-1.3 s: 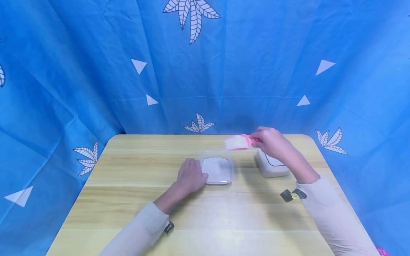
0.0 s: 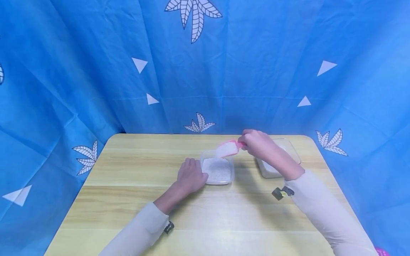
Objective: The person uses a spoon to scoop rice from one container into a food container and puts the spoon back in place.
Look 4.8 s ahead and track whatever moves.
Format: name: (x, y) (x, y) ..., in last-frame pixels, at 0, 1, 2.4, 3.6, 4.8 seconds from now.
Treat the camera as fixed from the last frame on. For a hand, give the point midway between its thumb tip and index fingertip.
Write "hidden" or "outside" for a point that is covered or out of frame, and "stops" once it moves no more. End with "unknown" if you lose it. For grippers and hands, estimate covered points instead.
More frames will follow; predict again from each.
pink plastic scoop: (230, 149) (233, 150) (237, 148) (255, 141) (278, 140)
right hand: (239, 147) (244, 145) (249, 140) (270, 136) (294, 139)

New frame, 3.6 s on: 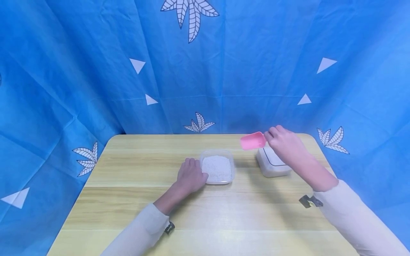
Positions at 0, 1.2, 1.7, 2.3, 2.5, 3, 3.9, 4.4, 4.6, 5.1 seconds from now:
pink plastic scoop: (254, 141) (277, 139) (282, 141) (285, 148) (284, 150) (280, 155) (275, 158) stops
right hand: (269, 135) (294, 138) (297, 139) (297, 144) (295, 146) (290, 150) (280, 153) (277, 157) stops

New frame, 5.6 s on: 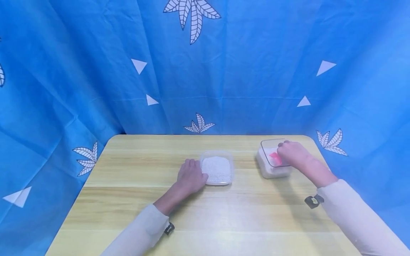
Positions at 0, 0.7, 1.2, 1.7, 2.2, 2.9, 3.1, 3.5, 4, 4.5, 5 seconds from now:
pink plastic scoop: (275, 159) (279, 158) (281, 156) (282, 155) (283, 154) (285, 151) (283, 149) (276, 148) (266, 147) (252, 148) (241, 152)
right hand: (283, 156) (287, 159) (288, 159) (290, 159) (293, 158) (295, 154) (292, 152) (285, 150) (275, 149) (261, 149) (250, 153)

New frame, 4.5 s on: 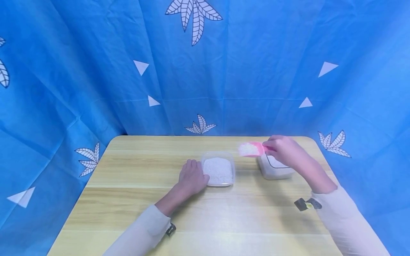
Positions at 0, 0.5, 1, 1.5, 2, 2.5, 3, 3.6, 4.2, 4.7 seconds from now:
pink plastic scoop: (254, 149) (243, 153) (235, 155) (233, 156) (233, 156) (233, 153) (230, 150) (247, 145) (264, 141) (277, 140)
right hand: (263, 150) (251, 154) (244, 154) (243, 152) (245, 149) (243, 145) (239, 142) (260, 137) (280, 135) (292, 137)

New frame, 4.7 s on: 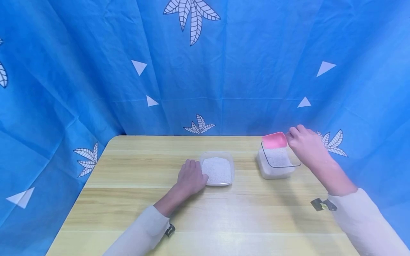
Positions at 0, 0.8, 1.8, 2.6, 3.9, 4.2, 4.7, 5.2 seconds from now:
pink plastic scoop: (275, 140) (286, 144) (284, 147) (279, 151) (277, 153) stops
right hand: (290, 136) (301, 141) (294, 143) (288, 149) (281, 153) (278, 154) (278, 156) (284, 152)

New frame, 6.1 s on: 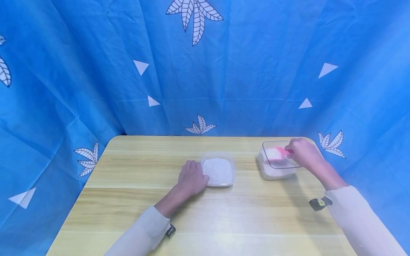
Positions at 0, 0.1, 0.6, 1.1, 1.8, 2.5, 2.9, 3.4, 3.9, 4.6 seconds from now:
pink plastic scoop: (277, 154) (278, 154) (280, 154) (282, 153) (284, 152) (280, 147) (270, 144) (256, 144) (242, 147) (232, 151)
right hand: (285, 154) (285, 154) (288, 153) (290, 155) (294, 154) (289, 148) (278, 146) (264, 146) (250, 147) (241, 152)

